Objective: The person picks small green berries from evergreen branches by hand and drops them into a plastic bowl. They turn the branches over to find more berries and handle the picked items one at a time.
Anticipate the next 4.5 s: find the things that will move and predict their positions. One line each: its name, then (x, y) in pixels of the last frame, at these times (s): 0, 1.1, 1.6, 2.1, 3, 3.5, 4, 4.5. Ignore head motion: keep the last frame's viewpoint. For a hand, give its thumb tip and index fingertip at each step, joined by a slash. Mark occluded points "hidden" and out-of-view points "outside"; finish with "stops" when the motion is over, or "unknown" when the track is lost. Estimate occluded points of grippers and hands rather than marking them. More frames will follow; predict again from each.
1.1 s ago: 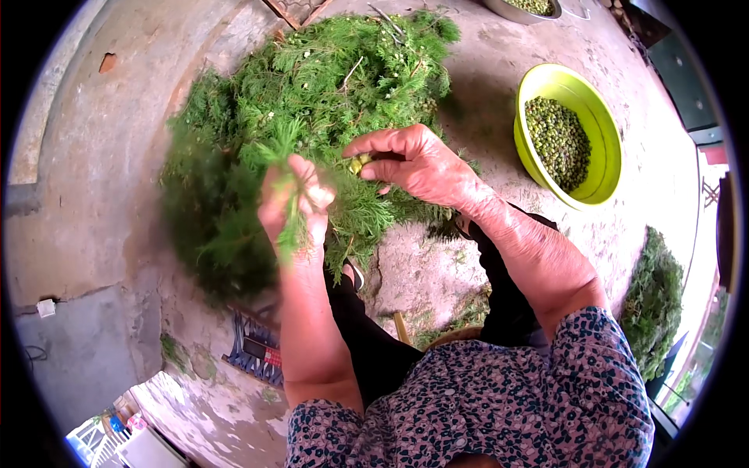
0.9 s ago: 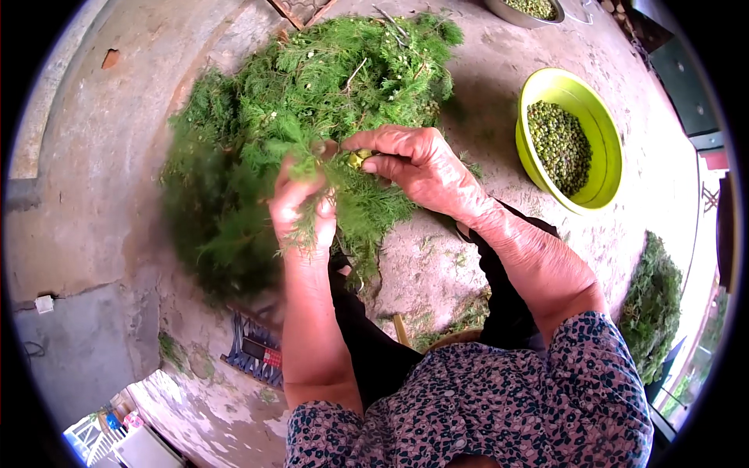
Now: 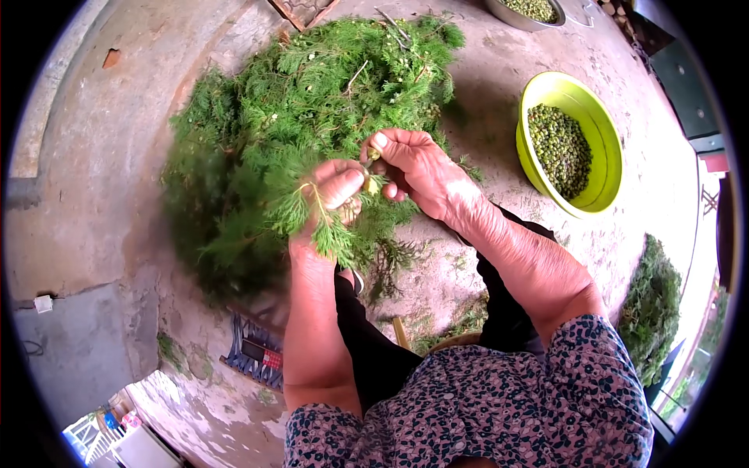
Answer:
leafy evergreen branch: (328, 213) (342, 207) (341, 202) (333, 216) (339, 201) (346, 208) (354, 219) (363, 209)
handful of small green berries: (374, 156) (411, 128) hidden hidden hidden hidden hidden hidden
left hand: (357, 170)/(355, 169) (306, 166)/(315, 169) (281, 183)/(302, 187) (301, 234)/(311, 235) (332, 167)/(325, 171) (345, 176)/(337, 171) (341, 179)/(341, 176) (336, 180)/(340, 177)
right hand: (376, 133)/(367, 155) (408, 99)/(402, 117) (377, 174)/(374, 175) (367, 217)/(355, 202) (347, 207)/(363, 197) (338, 172)/(354, 160) (371, 125)/(369, 147) (365, 152)/(347, 137)

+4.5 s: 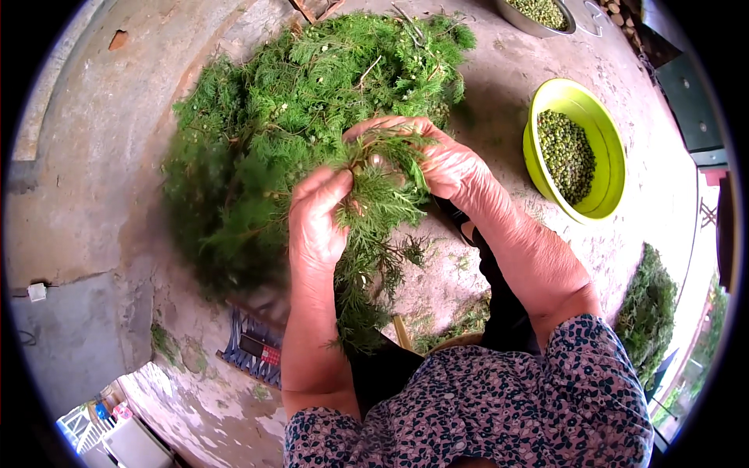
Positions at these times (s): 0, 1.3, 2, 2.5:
leafy evergreen branch: (370, 205) (376, 192) (336, 223) (351, 215)
left hand: (343, 174)/(348, 171) (351, 168)/(351, 169) (273, 162)/(276, 167) (296, 169)/(304, 171)
right hand: (375, 147)/(357, 131) (376, 153)/(367, 139) (584, 118)/(581, 117) (456, 121)/(443, 95)

